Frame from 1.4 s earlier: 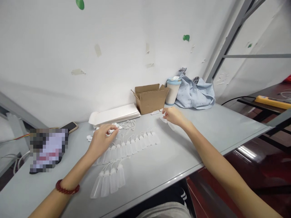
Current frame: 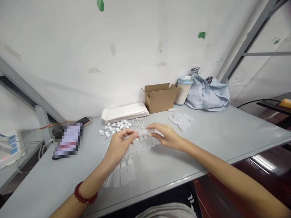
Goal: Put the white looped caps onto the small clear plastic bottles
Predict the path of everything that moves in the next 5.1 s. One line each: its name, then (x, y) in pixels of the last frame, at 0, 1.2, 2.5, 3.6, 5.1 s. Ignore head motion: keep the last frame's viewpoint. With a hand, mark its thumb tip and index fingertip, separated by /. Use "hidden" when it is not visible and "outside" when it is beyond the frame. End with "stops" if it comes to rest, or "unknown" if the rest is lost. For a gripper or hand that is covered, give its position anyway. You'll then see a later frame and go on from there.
small clear plastic bottle: (144, 132) (144, 134) (139, 173) stops
white looped cap: (136, 133) (138, 133) hidden hidden (135, 161)
left hand: (137, 133)/(137, 137) (140, 135)/(138, 128) (138, 182)/(136, 169) (140, 174)/(137, 154) (131, 126)/(128, 123)
right hand: (151, 134)/(146, 130) (147, 139)/(142, 131) (149, 141)/(152, 148) (149, 138)/(152, 145) (170, 121)/(168, 117)

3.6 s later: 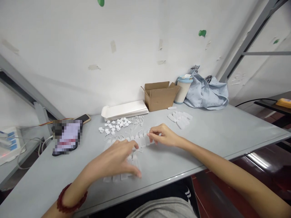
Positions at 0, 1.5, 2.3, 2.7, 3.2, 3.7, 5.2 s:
small clear plastic bottle: hidden (168, 117) (146, 130) (145, 133) (147, 133) (146, 137) (148, 136)
white looped cap: hidden (129, 122) (138, 130) (138, 130) (140, 131) (142, 135) (145, 130)
left hand: (140, 169)/(137, 150) (131, 123)/(128, 120) (141, 127)/(140, 128) (142, 128)/(142, 130) (143, 129)/(143, 129) (144, 133)/(145, 138) (147, 140)/(148, 130)
right hand: (148, 135)/(152, 142) (169, 119)/(167, 115) (149, 134)/(151, 129) (148, 136)/(150, 133) (148, 137)/(148, 132) (149, 138)/(145, 136) (148, 130)/(144, 132)

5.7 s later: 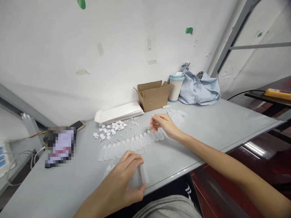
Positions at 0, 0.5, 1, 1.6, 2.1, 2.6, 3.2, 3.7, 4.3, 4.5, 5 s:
small clear plastic bottle: (143, 174) (139, 171) (139, 169) stops
white looped cap: (138, 141) (137, 150) (136, 159) stops
small clear plastic bottle: hidden hidden hidden (166, 107) (165, 109) (162, 108) (142, 131) (141, 132) stops
white looped cap: hidden hidden hidden (136, 121) (122, 126) (128, 127) (135, 134) (135, 133) (135, 135) (134, 134) (139, 127)
left hand: (138, 183)/(146, 167) (136, 174)/(142, 165) (130, 137)/(133, 135) (134, 123)/(136, 124) (121, 125)/(121, 125) (129, 127)/(128, 127) (138, 132)/(134, 131) (139, 132)/(135, 130) (138, 135)/(141, 135) (139, 134)/(137, 139) (141, 139)/(140, 128)
right hand: (150, 115)/(151, 124) (149, 120)/(151, 128) (154, 114)/(155, 121) (165, 107)/(164, 104) (168, 108)/(164, 105) (162, 109)/(159, 106) (144, 133)/(138, 129) (144, 135)/(139, 130) (144, 137)/(138, 132) (142, 139)/(137, 133) (142, 132)/(137, 129)

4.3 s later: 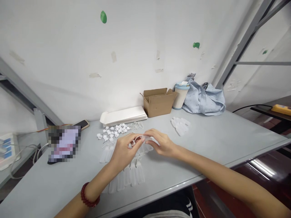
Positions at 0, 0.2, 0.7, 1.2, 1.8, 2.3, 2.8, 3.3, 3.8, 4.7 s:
small clear plastic bottle: (145, 139) (145, 140) (146, 138) (149, 154) (146, 172) stops
white looped cap: (139, 139) (138, 138) (143, 131) hidden hidden hidden (144, 163) stops
small clear plastic bottle: hidden hidden hidden hidden hidden hidden hidden hidden (174, 122) (146, 140)
white looped cap: hidden hidden hidden hidden hidden hidden hidden (139, 122) (122, 127) (140, 138)
left hand: (143, 139)/(145, 140) (144, 138)/(141, 143) (145, 143)/(145, 133) (151, 161)/(154, 145) (149, 181)/(148, 167) (149, 184)/(147, 168) (135, 130)/(136, 131) (140, 120)/(142, 122) (124, 126)/(124, 125) (143, 136)/(142, 136)
right hand: (148, 142)/(142, 137) (146, 144)/(142, 137) (147, 137)/(142, 133) (156, 121)/(155, 130) (158, 120)/(158, 126) (159, 118)/(159, 125) (166, 117)/(165, 120) (175, 117)/(169, 116) (178, 130)/(181, 129) (148, 144)/(146, 140)

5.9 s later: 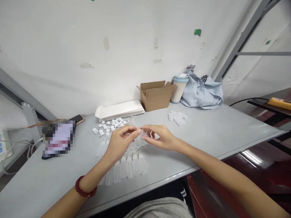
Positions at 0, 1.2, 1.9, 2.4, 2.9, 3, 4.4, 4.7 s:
small clear plastic bottle: (143, 134) (149, 158) (147, 164) stops
white looped cap: (139, 131) hidden hidden (145, 154) stops
small clear plastic bottle: hidden hidden hidden hidden (172, 116) (170, 116) (142, 135) (142, 135)
white looped cap: hidden hidden hidden (133, 119) (138, 121) (138, 119) (139, 127) (139, 128)
left hand: (141, 130)/(140, 133) (153, 167)/(153, 153) (153, 176)/(149, 160) (130, 121)/(134, 121) (137, 120)/(137, 123) (137, 117)/(137, 119) (137, 133)/(138, 133) (138, 132)/(138, 136)
right hand: (144, 138)/(139, 130) (157, 117)/(154, 118) (162, 112)/(158, 112) (166, 114)/(162, 114) (174, 113)/(171, 111) (171, 113)/(169, 114) (143, 140)/(141, 139) (142, 142)/(143, 141)

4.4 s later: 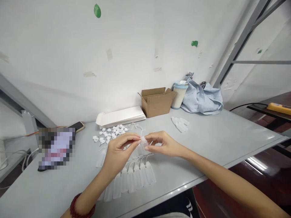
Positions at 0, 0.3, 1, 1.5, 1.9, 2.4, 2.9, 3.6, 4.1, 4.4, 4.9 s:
small clear plastic bottle: (145, 144) (145, 144) (144, 145) (144, 142) (145, 143) (145, 143) (146, 140) (149, 149) (156, 172) stops
white looped cap: (141, 136) (142, 136) (141, 138) (141, 137) (141, 136) (142, 140) hidden hidden hidden hidden (153, 162)
left hand: (140, 141)/(141, 142) (141, 140)/(141, 144) (141, 140)/(140, 142) (142, 142)/(139, 136) (142, 142)/(138, 138) (144, 143)/(141, 142) (144, 148)/(148, 144) (149, 154)/(151, 142) (159, 180)/(162, 165) (158, 178)/(161, 166) (131, 131)/(133, 132)
right hand: (146, 149)/(144, 147) (145, 151)/(146, 149) (144, 150)/(141, 143) (146, 149)/(140, 137) (144, 151)/(143, 142) (145, 151)/(147, 145) (146, 145)/(149, 140) (153, 134)/(153, 140) (164, 123)/(160, 126) (166, 120)/(163, 123) (177, 117)/(174, 117)

